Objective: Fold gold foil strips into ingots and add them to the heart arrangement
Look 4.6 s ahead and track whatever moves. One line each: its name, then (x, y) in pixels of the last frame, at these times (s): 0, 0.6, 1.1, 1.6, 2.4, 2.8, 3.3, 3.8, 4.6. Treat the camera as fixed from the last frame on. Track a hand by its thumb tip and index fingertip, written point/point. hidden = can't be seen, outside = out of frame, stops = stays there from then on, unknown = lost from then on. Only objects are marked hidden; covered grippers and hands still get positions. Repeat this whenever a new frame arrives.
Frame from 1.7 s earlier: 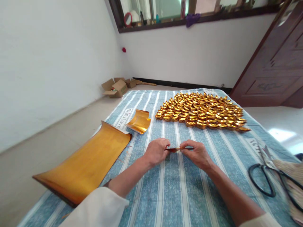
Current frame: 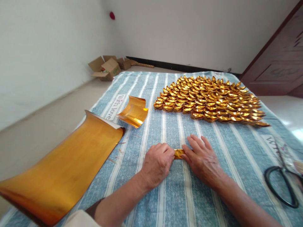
left hand: (173, 155)/(172, 158) (175, 155)/(175, 159) (174, 155)/(175, 158) (174, 156)/(176, 157) (175, 154)/(173, 153) (174, 155)/(172, 156) (175, 157)/(175, 158) (178, 158)/(178, 160) (180, 155)/(182, 156)
right hand: (184, 152)/(183, 149) (184, 153)/(182, 147) (183, 154)/(182, 146) (183, 153)/(182, 146) (182, 152)/(181, 151) (183, 152)/(181, 154) (185, 153)/(182, 155) (185, 153)/(183, 158) (183, 153)/(182, 158)

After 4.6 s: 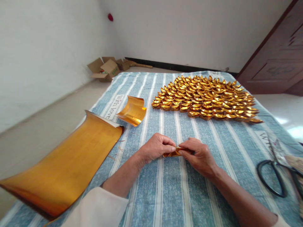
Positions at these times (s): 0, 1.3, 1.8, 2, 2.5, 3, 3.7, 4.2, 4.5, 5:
folded gold foil piece: (176, 152) (179, 144) (179, 145) (179, 147) (180, 145) (180, 145) (180, 146) (180, 146) stops
left hand: (176, 151)/(178, 152) (176, 143)/(177, 142) (177, 144)/(178, 144) (177, 144)/(178, 145) (178, 149)/(178, 145) (178, 148)/(179, 145) (179, 147)/(180, 142) (180, 145)/(179, 140) (180, 145)/(179, 142) (181, 147)/(181, 146)
right hand: (179, 149)/(178, 154) (181, 146)/(182, 148) (182, 148)/(180, 148) (182, 149)/(179, 150) (181, 149)/(182, 150) (182, 149)/(183, 150) (181, 150)/(184, 152) stops

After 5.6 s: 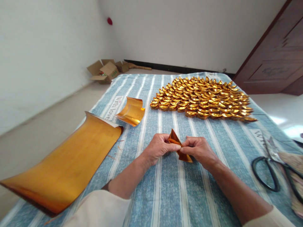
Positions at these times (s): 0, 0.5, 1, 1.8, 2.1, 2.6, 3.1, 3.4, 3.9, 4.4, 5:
folded gold foil piece: (179, 146) (179, 147) (179, 147) (180, 146) (182, 144) (182, 140) stops
left hand: (181, 149)/(180, 146) (181, 146)/(178, 147) (180, 144)/(178, 147) (178, 137)/(174, 146) (180, 138)/(180, 144) (188, 152)/(183, 153) (187, 151)/(184, 156) (186, 149)/(182, 157) (185, 147)/(183, 156) (183, 145)/(180, 154) (184, 146)/(183, 151)
right hand: (179, 149)/(183, 153) (178, 148)/(178, 151) (179, 148)/(182, 152) (180, 146)/(185, 151) (182, 143)/(187, 147) (183, 140)/(185, 144) (183, 140)/(185, 143) stops

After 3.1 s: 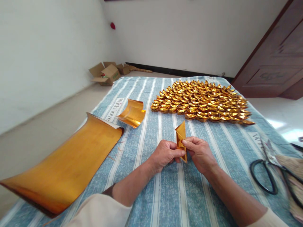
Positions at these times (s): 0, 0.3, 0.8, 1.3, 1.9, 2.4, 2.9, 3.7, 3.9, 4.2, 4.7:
folded gold foil piece: (181, 142) (182, 143) (182, 142) (181, 143) (182, 141) (181, 141) (174, 153) (171, 159) stops
left hand: (186, 153)/(184, 158) (186, 150)/(182, 158) (184, 149)/(183, 157) (182, 147)/(180, 155) (183, 148)/(182, 153) (182, 149)/(180, 156) (175, 146)/(177, 143) (170, 155)/(176, 159) stops
right hand: (183, 142)/(185, 145) (184, 141)/(185, 146) (184, 141)/(186, 146) (183, 141)/(185, 145) (184, 140)/(186, 145) (182, 141)/(184, 146) (181, 151)/(174, 151) (176, 156)/(172, 157) (177, 156)/(171, 154) stops

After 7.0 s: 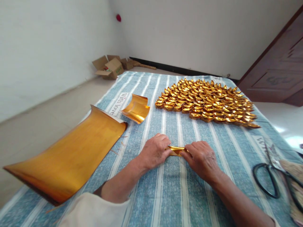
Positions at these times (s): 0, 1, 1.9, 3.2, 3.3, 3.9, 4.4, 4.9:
left hand: (170, 150)/(169, 150) (169, 146)/(169, 148) (170, 145)/(167, 144) (173, 144)/(172, 145) (173, 144)/(172, 144) (172, 149)/(172, 143) (172, 150)/(172, 144) (172, 153)/(173, 144)
right hand: (183, 150)/(188, 155) (185, 151)/(189, 159) (179, 163)/(178, 158) (178, 169)/(176, 161) (177, 168)/(176, 161) (176, 169)/(175, 163) (175, 167)/(172, 162) (174, 161)/(171, 159)

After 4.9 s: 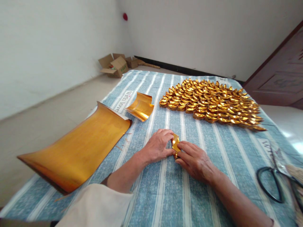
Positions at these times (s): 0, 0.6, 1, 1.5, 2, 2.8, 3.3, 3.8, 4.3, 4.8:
left hand: (175, 151)/(176, 143) (176, 152)/(176, 143) (172, 151)/(176, 144) (174, 157)/(176, 152) (176, 156)/(177, 153) (173, 154)/(175, 154) (173, 154)/(175, 154) (172, 152)/(174, 154) (171, 152)/(173, 155) (170, 149)/(172, 152)
right hand: (177, 159)/(174, 157) (177, 166)/(173, 156) (177, 160)/(174, 158) (179, 156)/(175, 157) (179, 156)/(174, 155) (178, 151)/(175, 153) (177, 151)/(175, 154) (177, 150)/(176, 154) stops

